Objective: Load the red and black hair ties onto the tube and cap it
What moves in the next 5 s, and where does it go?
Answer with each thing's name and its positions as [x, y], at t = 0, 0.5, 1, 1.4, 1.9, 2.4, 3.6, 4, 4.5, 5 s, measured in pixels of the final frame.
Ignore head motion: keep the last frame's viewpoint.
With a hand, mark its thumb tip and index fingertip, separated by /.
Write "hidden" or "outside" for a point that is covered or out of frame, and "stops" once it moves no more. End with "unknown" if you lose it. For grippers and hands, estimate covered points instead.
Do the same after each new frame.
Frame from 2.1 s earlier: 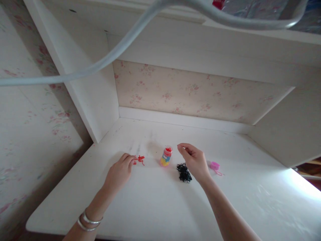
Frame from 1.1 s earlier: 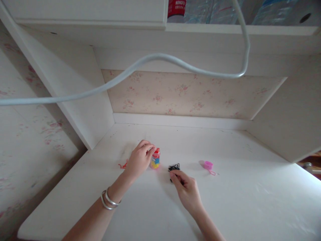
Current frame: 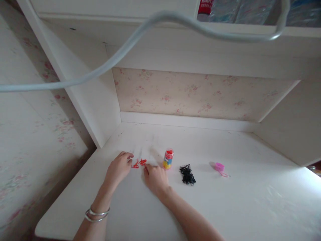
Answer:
red hair tie: [144, 165] [148, 174] [171, 150] [170, 151] hidden hidden hidden hidden hidden hidden
red hair tie: hidden hidden hidden [137, 164] [146, 157] [171, 148] hidden hidden hidden hidden
left hand: [130, 160]/[133, 157] [132, 167]/[133, 169] [133, 164]/[135, 166] [134, 162]/[137, 162] [143, 158]/[145, 159] [167, 148]/[169, 149] [132, 156]/[133, 156] [134, 165]/[134, 167] [133, 162]/[135, 165] [135, 161]/[137, 163]
right hand: [147, 168]/[147, 172] [152, 176]/[150, 179] [175, 152]/[172, 153] [174, 152]/[171, 152] [171, 181]/[167, 185] [165, 203]/[167, 209] [157, 187]/[155, 190] [145, 168]/[146, 168] [147, 167]/[147, 168] [147, 168]/[147, 171]

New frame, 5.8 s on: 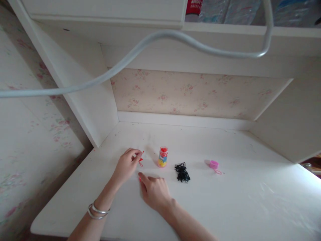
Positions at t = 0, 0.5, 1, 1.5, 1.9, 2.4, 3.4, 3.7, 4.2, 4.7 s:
red hair tie: [142, 153] [165, 147] hidden hidden hidden hidden hidden hidden hidden hidden
left hand: [141, 153]/[142, 154] [162, 147]/[164, 148] [151, 149]/[158, 146] [150, 153]/[161, 147] [151, 153]/[163, 148] [152, 152]/[162, 148] [155, 151]/[166, 150] [152, 150]/[163, 148] [157, 155]/[171, 152] [166, 158]/[169, 152]
right hand: [144, 183]/[140, 178] [145, 185]/[144, 187] [145, 184]/[145, 187] stops

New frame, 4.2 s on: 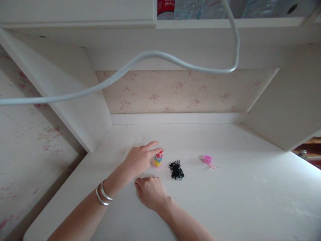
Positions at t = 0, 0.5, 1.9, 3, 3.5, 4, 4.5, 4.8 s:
red hair tie: hidden hidden hidden [127, 164] [128, 164] [137, 156] [155, 146] hidden
left hand: [148, 155]/[162, 151] [157, 157]/[159, 152] [156, 155]/[153, 142] [128, 166]/[129, 166] [126, 162]/[129, 163] [134, 158]/[136, 157] [153, 148]/[156, 147] [152, 149]/[155, 148]
right hand: [139, 184]/[140, 187] [141, 183]/[141, 187] [157, 148]/[154, 149] [155, 196]/[152, 198] [155, 195]/[154, 201] stops

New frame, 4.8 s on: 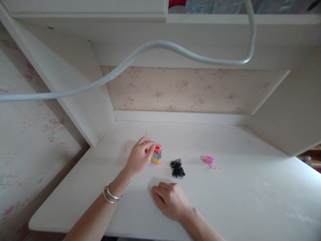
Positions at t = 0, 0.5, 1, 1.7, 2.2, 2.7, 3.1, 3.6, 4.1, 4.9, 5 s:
red hair tie: [137, 162] [137, 162] [135, 162] [144, 160] [158, 146] hidden hidden hidden hidden hidden hidden
red hair tie: hidden hidden hidden hidden hidden hidden hidden hidden [134, 158] [157, 145] [158, 144]
left hand: [155, 146]/[158, 146] [137, 148]/[140, 147] [128, 164]/[126, 164] [127, 161]/[128, 163] [130, 162]/[133, 162] [129, 162]/[132, 163] [130, 162]/[134, 164] [133, 162]/[136, 163] [134, 162]/[137, 163] [156, 143]/[157, 144] [157, 143]/[158, 145]
right hand: [156, 192]/[155, 197] [156, 189]/[156, 197] [137, 170]/[138, 166] [149, 162]/[149, 167] [161, 145]/[160, 148] [165, 148]/[157, 144] [166, 152]/[157, 148] [165, 152]/[158, 148] [167, 150]/[158, 146] [169, 178]/[161, 183] [170, 180]/[162, 184]

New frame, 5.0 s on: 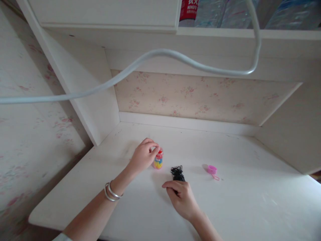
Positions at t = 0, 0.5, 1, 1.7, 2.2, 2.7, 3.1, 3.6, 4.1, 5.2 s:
red hair tie: hidden hidden hidden [134, 160] [134, 162] [131, 169] [158, 148] [159, 150] hidden hidden
left hand: [159, 147]/[160, 149] [148, 145]/[150, 147] [125, 157]/[127, 155] [129, 161]/[130, 159] [130, 161]/[130, 163] [128, 159]/[131, 160] [129, 159]/[131, 161] [128, 158]/[131, 159] [129, 158]/[132, 160] [133, 155]/[135, 154]
right hand: [170, 187]/[161, 190] [168, 188]/[160, 191] [138, 178]/[136, 168] [136, 165]/[137, 163] [136, 165]/[137, 165] [135, 169]/[132, 171] [161, 148]/[160, 150] [162, 145]/[161, 147] [164, 158]/[158, 152] [147, 192]/[140, 195]

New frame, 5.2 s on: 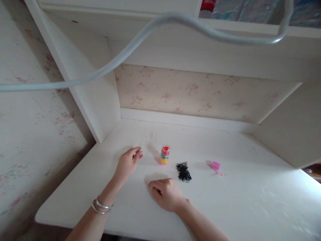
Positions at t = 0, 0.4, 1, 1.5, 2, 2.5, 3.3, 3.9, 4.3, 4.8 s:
red hair tie: [141, 151] [166, 145] [168, 147] hidden hidden hidden hidden hidden hidden hidden
left hand: [140, 152]/[142, 151] [162, 145]/[165, 146] [166, 146]/[170, 148] [154, 150]/[167, 147] [158, 151]/[167, 150] [155, 150]/[168, 148] [156, 150]/[168, 147] [160, 150]/[167, 152] [158, 148]/[168, 150] [138, 146]/[144, 145]
right hand: [156, 188]/[148, 191] [155, 191]/[154, 197] [155, 191]/[154, 196] [155, 191]/[156, 196] [155, 191]/[156, 197] [155, 191]/[155, 196] [155, 192]/[155, 196] [155, 191]/[156, 197] [155, 191]/[155, 196] [156, 190]/[154, 194]

